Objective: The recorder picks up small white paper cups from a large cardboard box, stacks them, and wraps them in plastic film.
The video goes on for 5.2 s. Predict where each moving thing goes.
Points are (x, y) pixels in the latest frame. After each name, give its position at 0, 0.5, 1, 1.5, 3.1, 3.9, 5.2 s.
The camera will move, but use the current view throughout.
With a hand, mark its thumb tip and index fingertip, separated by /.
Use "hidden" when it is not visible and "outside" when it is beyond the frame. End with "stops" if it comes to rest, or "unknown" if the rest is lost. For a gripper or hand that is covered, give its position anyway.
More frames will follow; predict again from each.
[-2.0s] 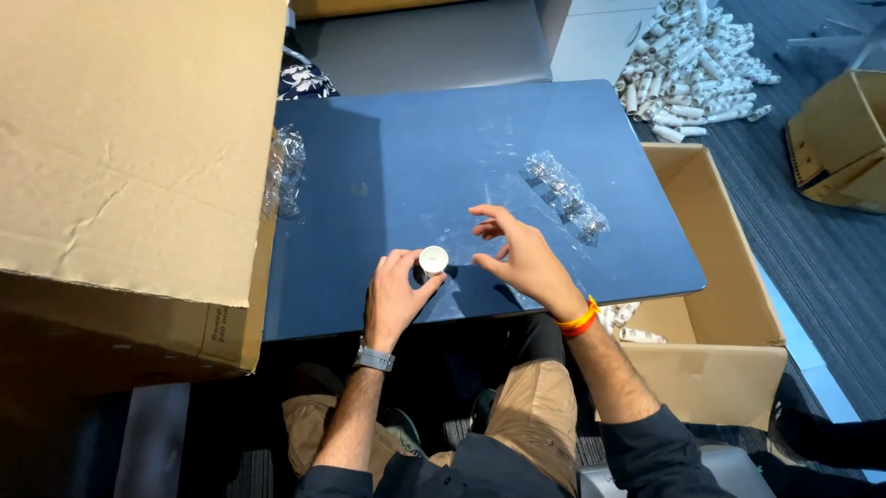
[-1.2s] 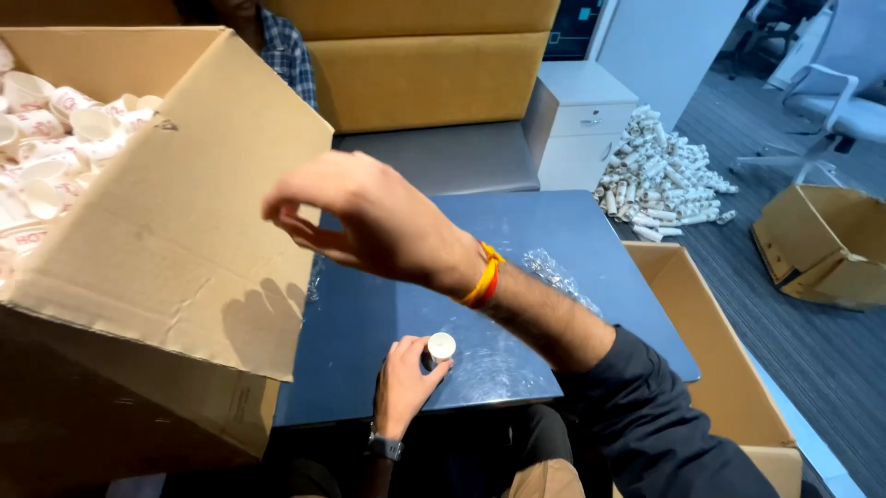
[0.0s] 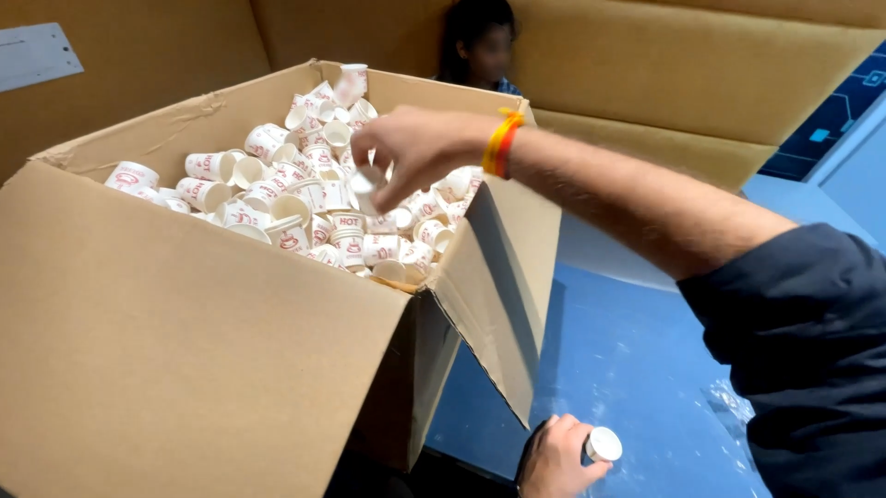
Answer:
stack of white paper cups: (601, 445) (626, 456) (635, 469) (627, 466) (625, 462) (644, 480) (612, 468)
white paper cup: (367, 187) (674, 373) (633, 456) (621, 455) (621, 455) hidden hidden
white paper cup: hidden hidden hidden hidden (643, 239) (625, 456) (607, 453)
left hand: (608, 471)/(594, 440) (613, 466)/(600, 439) (616, 473)/(608, 442) (613, 474)/(597, 437) (619, 478)/(603, 443) (628, 485)/(618, 440) outside/(602, 440)
right hand: (379, 208)/(369, 169) (668, 396)/(665, 362) (622, 458)/(617, 430) (626, 445)/(623, 388) (685, 267)/(690, 251) (638, 485)/(634, 470) (391, 210)/(387, 189)

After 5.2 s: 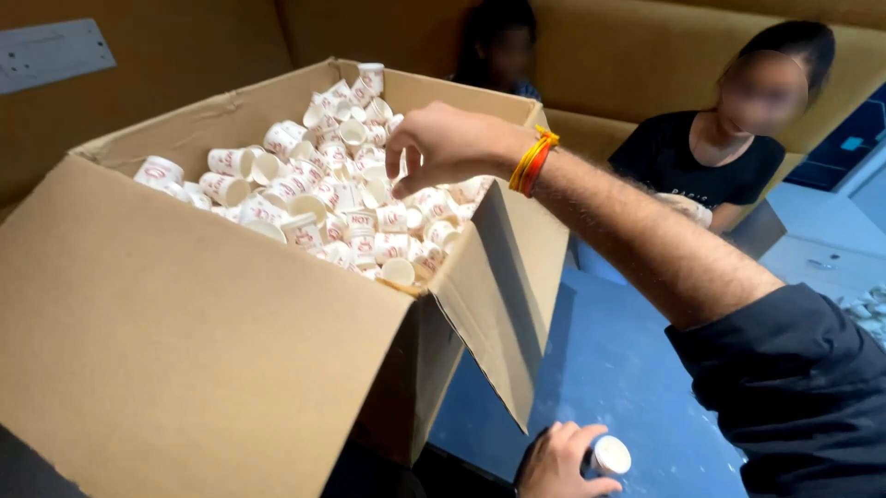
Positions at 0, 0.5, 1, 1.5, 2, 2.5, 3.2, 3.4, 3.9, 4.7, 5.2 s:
stack of white paper cups: (608, 457) (599, 441) (599, 441) (599, 441) (599, 441) (599, 441) (613, 449) (615, 447) (600, 446) stops
white paper cup: hidden hidden hidden (407, 105) (608, 188) (634, 431) (621, 443) hidden hidden hidden hidden
white paper cup: hidden hidden hidden hidden hidden hidden (616, 421) (626, 429) (609, 440) stops
right hand: (397, 195)/(395, 174) (408, 204)/(393, 193) (399, 177)/(394, 168) (427, 129)/(422, 118) (624, 230)/(625, 211) (638, 444)/(643, 433) (613, 467)/(652, 427) (610, 470)/(649, 428) (616, 478)/(652, 420) (393, 194)/(384, 175) (354, 213)/(351, 198)

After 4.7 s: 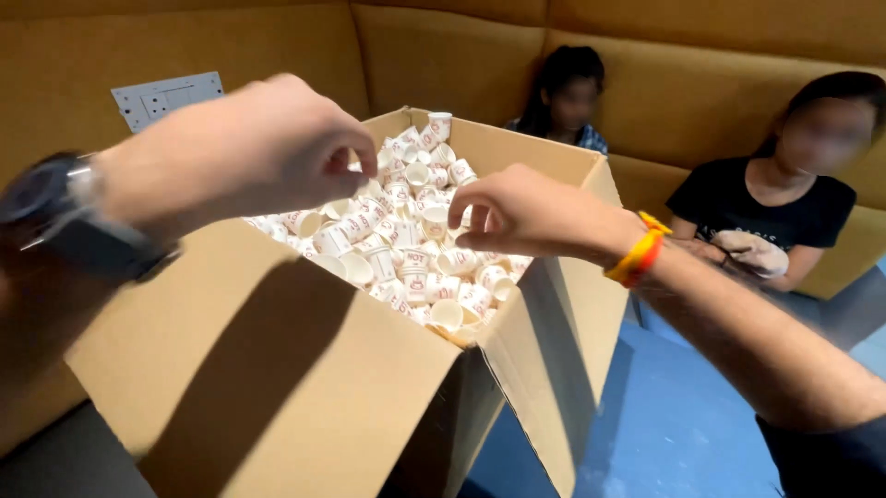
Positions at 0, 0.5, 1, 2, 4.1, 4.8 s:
white paper cup: hidden (391, 253) (458, 175) outside outside outside
left hand: (358, 194)/(367, 176) (382, 236)/(380, 234) (450, 198)/(446, 182) outside (390, 182)/(400, 158) (361, 194)/(381, 205)
right hand: (465, 246)/(457, 228) (422, 256)/(421, 240) (506, 194)/(509, 159) outside unknown

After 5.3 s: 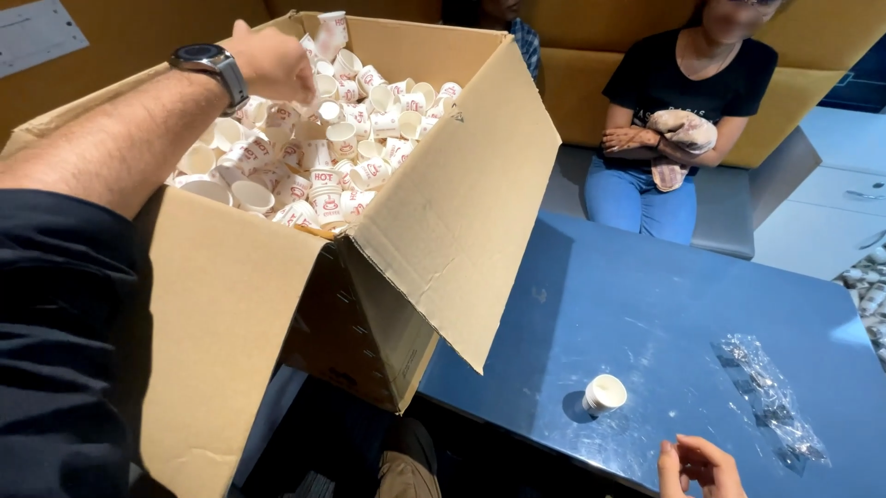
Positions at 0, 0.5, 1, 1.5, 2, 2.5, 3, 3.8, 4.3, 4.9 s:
white paper cup: (318, 91) (203, 99) (627, 431) (641, 392) (593, 385) (593, 385) (593, 385) (593, 385) (593, 385) hidden
white paper cup: hidden hidden hidden hidden hidden hidden hidden (360, 139) (479, 165) (626, 365)
white paper cup: hidden hidden hidden hidden hidden hidden hidden (230, 83) (226, 403) (584, 401)
left hand: (305, 102)/(305, 95) (561, 309)/(567, 266) (615, 449)/(633, 416) (652, 429)/(666, 387) (603, 418)/(577, 354) (138, 459)/(167, 418) (183, 84)/(217, 84) (224, 101)/(222, 80) (203, 459)/(195, 437) (588, 422)/(586, 407)
right hand: (667, 444)/(690, 440) (690, 461)/(711, 455) (713, 494)/(732, 489) (714, 488)/(727, 481) (654, 390)/(667, 379) (365, 130)/(360, 108) (343, 127)/(314, 107) (353, 128)/(346, 130) (482, 154)/(484, 135) (633, 355)/(633, 344)

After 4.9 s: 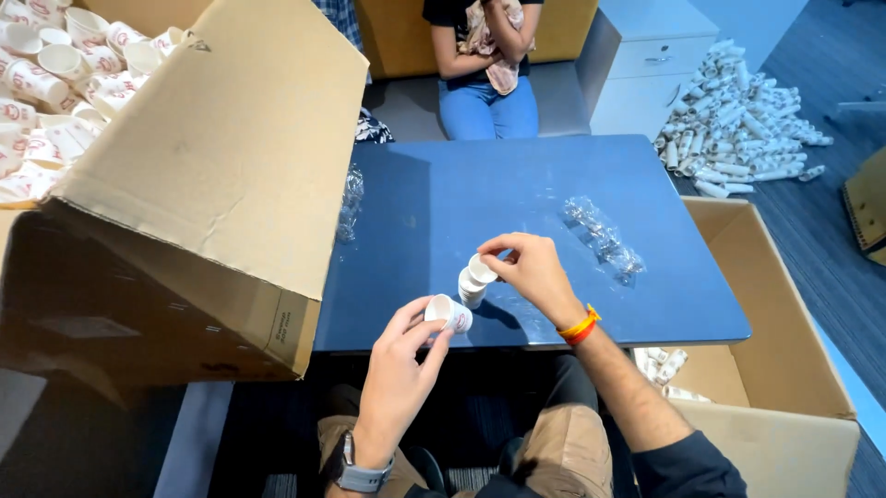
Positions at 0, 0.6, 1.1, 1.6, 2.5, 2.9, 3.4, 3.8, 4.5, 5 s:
white paper cup: (447, 315) (458, 297) (458, 279) (480, 277) (436, 296) stops
white paper cup: hidden hidden hidden hidden hidden hidden hidden hidden outside (464, 239)
left hand: (448, 332)/(446, 319) (467, 317)/(460, 299) (476, 292)/(455, 257) (497, 293)/(484, 255) outside outside outside outside outside unknown
right hand: (483, 258)/(481, 249) (477, 325)/(474, 277) (487, 285)/(491, 260) (508, 296)/(514, 258) (472, 307)/(475, 276) (111, 166)/(42, 127) (54, 159)/(35, 132) outside outside (473, 287)/(462, 205)

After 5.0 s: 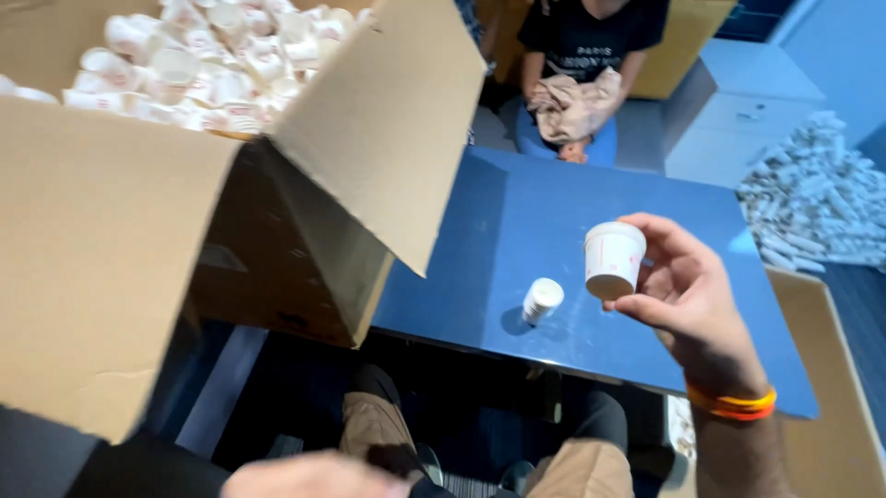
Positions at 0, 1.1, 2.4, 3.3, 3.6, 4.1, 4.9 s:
stack of white paper cups: (540, 302) (566, 328) (560, 316) (569, 328) (570, 331) (567, 321) (561, 307)
white paper cup: (613, 259) (635, 341) (573, 302) (581, 321) (593, 324) (584, 314) (572, 300)
right hand: (615, 306)/(617, 226) (648, 360)/(646, 343) (576, 320)/(575, 312) (580, 340)/(582, 334) (595, 336)/(600, 311) (566, 331)/(564, 315) (353, 160)/(325, 136)

